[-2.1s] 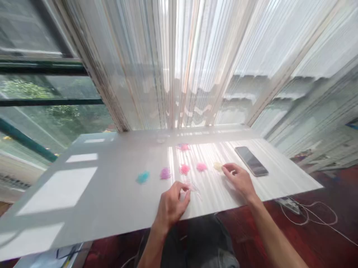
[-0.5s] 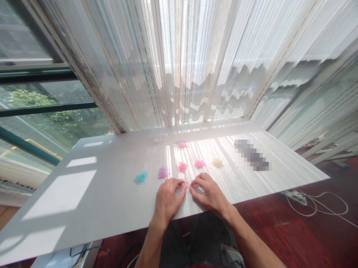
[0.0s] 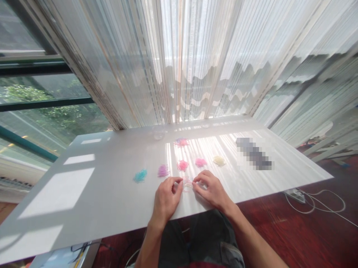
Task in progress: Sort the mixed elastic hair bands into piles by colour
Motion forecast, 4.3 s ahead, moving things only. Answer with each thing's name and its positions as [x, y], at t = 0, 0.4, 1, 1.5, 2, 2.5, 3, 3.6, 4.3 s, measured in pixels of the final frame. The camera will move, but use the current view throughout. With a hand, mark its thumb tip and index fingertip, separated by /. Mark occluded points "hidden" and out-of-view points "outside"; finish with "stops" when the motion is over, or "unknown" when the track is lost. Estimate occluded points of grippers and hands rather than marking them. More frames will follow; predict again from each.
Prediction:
left hand: [181, 183]/[183, 182] [180, 184]/[183, 181] [181, 181]/[183, 178] [182, 182]/[184, 181] [183, 182]/[185, 182] [180, 181]/[185, 176] [179, 181]/[183, 174] [186, 184]/[186, 179] [188, 187]/[190, 185]
right hand: [194, 183]/[193, 185] [195, 182]/[194, 183] [195, 182]/[193, 184] [192, 182]/[189, 180] [192, 183]/[190, 183] [197, 178]/[195, 179] [198, 177]/[197, 178] [198, 177]/[196, 179] [193, 186]/[190, 185]

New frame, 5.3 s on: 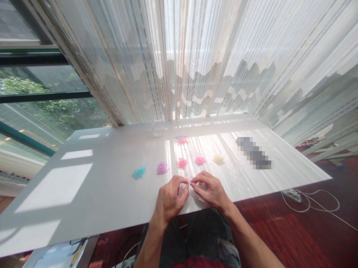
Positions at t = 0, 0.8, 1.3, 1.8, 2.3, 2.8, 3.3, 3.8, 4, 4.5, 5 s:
yellow hair band: hidden hidden hidden hidden hidden hidden hidden [190, 183] [190, 185] [192, 183] [203, 169]
left hand: [187, 185]/[188, 184] [186, 187]/[188, 186] [188, 189]/[188, 188] [186, 189]/[188, 190] [185, 190]/[188, 188] [186, 188]/[188, 187] [188, 188]/[191, 186] [187, 187]/[191, 184] [187, 186]/[190, 184] [186, 186]/[188, 185] [183, 180]/[184, 177]
right hand: [192, 183]/[190, 184] [193, 187]/[191, 187] [194, 189]/[192, 189] [192, 190]/[191, 190] [192, 190]/[191, 191] [193, 188]/[193, 189] [194, 184]/[194, 186] [192, 186]/[190, 184] [193, 185]/[191, 185] [196, 185]/[193, 184] [206, 169]/[203, 170]

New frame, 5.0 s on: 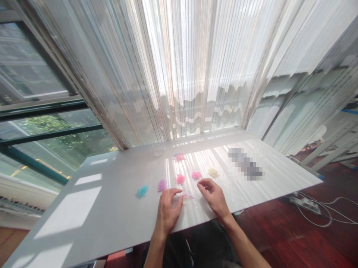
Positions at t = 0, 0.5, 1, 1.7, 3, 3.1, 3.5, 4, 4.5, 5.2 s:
yellow hair band: [197, 184] [215, 167] [215, 166] hidden hidden hidden hidden hidden hidden hidden
yellow hair band: hidden hidden hidden hidden hidden hidden hidden hidden [185, 193] [215, 171]
right hand: [199, 183]/[198, 184] [215, 167]/[215, 167] [215, 166]/[215, 167] [220, 168]/[218, 168] [188, 194]/[186, 196] [188, 193]/[186, 196] [188, 195]/[186, 197] [187, 195]/[185, 196] [187, 194]/[185, 195] [215, 169]/[215, 170]

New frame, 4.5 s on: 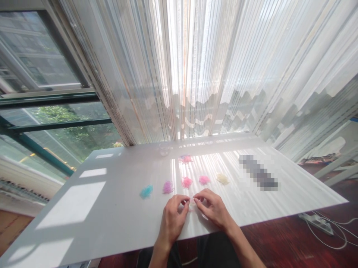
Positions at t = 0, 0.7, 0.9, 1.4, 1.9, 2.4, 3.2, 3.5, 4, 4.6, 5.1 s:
yellow hair band: [193, 198] [226, 177] hidden hidden hidden hidden hidden hidden hidden hidden hidden
right hand: [195, 199]/[192, 201] [226, 175]/[225, 176] [229, 175]/[226, 175] [205, 196]/[202, 196] [198, 201]/[195, 197] [197, 200]/[194, 201] [196, 203]/[193, 203] [197, 202]/[194, 203] stops

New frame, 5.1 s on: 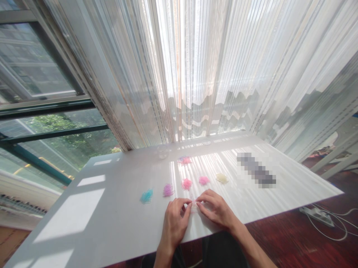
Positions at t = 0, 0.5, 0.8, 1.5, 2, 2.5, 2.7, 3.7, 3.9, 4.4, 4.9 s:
yellow hair band: [195, 202] [203, 194] [231, 178] [229, 178] hidden hidden hidden hidden hidden hidden hidden
pink hair band: hidden hidden hidden hidden hidden hidden hidden hidden hidden [202, 208] [208, 186]
right hand: [199, 202]/[196, 203] [205, 195]/[203, 198] [233, 177]/[231, 179] [232, 180]/[229, 180] [208, 200]/[207, 203] [205, 208]/[204, 209] [207, 215]/[206, 215] [205, 210]/[203, 212] [204, 211]/[203, 211] [205, 208]/[204, 211] [210, 187]/[209, 189]

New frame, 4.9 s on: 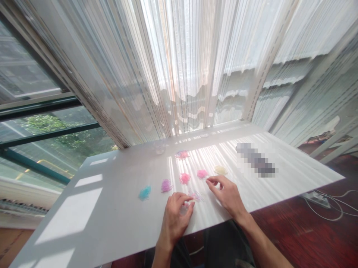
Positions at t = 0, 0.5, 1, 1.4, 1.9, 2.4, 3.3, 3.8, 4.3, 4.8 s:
pink hair band: [206, 180] [205, 173] [205, 173] hidden hidden hidden hidden hidden hidden hidden
coral pink hair band: hidden hidden hidden hidden hidden [189, 206] [182, 176] [181, 176] hidden hidden
left hand: [191, 202]/[193, 200] [191, 202]/[193, 201] [191, 202]/[193, 202] [183, 203]/[190, 197] [180, 208]/[185, 205] [186, 209]/[188, 208] [180, 177]/[181, 177] [178, 176]/[180, 177] [180, 204]/[183, 200] [181, 206]/[182, 211]
right hand: [208, 181]/[207, 183] [205, 172]/[205, 175] [206, 171]/[205, 174] [207, 181]/[204, 182] [193, 206]/[193, 209] [195, 205]/[193, 207] [200, 195]/[199, 199] [202, 195]/[199, 199] [200, 196]/[198, 199] [198, 198]/[197, 201]

